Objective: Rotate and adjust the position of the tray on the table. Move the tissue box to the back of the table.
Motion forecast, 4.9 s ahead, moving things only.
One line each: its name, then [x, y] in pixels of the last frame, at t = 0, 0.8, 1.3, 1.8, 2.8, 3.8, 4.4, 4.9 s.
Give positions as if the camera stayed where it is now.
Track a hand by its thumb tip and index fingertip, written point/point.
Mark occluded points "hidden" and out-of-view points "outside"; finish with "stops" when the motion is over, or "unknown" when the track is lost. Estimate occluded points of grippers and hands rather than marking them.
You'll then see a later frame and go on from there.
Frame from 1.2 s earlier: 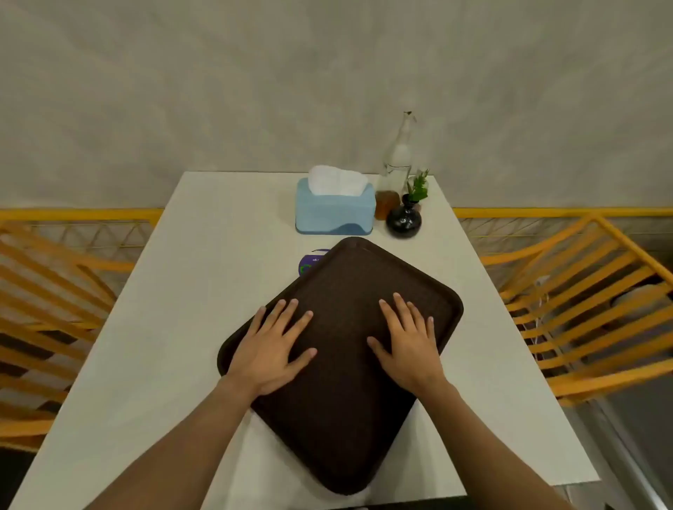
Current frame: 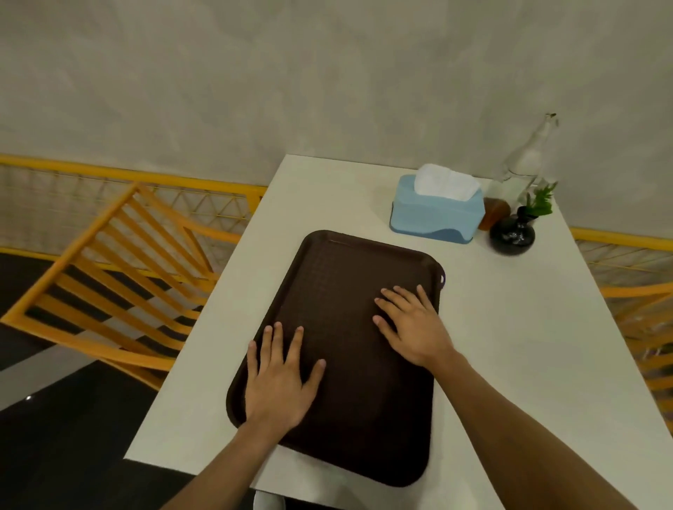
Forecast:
dark brown plastic tray: [345, 347] [329, 336] [294, 311] [286, 319] [287, 317] [290, 300] stops
left hand: [321, 358]/[297, 322] [253, 324]/[254, 296] [223, 303]/[222, 277] [217, 311]/[217, 283] [220, 312]/[218, 283] [267, 270]/[263, 246] [414, 224]/[390, 194] [420, 222]/[392, 197]
right hand: [377, 315]/[376, 299] [408, 346]/[420, 323] [363, 312]/[382, 289] [357, 325]/[379, 302] [353, 321]/[377, 297] [380, 299]/[409, 279] [462, 222]/[485, 201] [455, 231]/[483, 215]

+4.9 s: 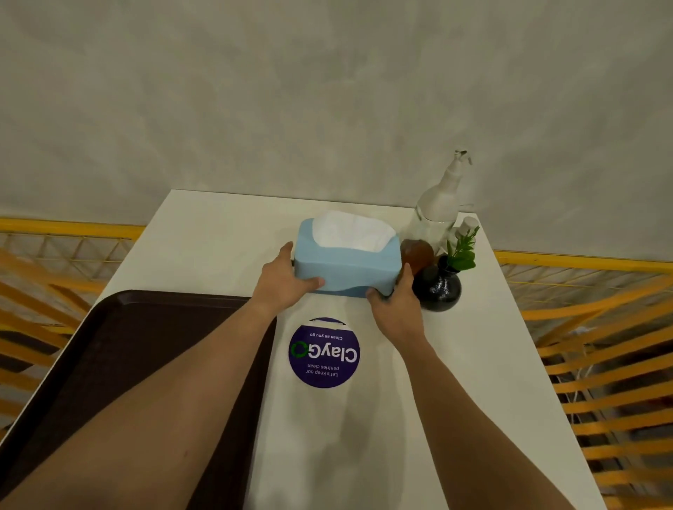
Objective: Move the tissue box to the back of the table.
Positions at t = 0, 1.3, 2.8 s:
light blue tissue box: [347, 257] [184, 219] [201, 191]
left hand: [325, 281]/[293, 247] [152, 245]/[139, 215] [171, 219]/[156, 193]
right hand: [369, 289]/[402, 263] [213, 248]/[235, 227] [223, 218]/[242, 212]

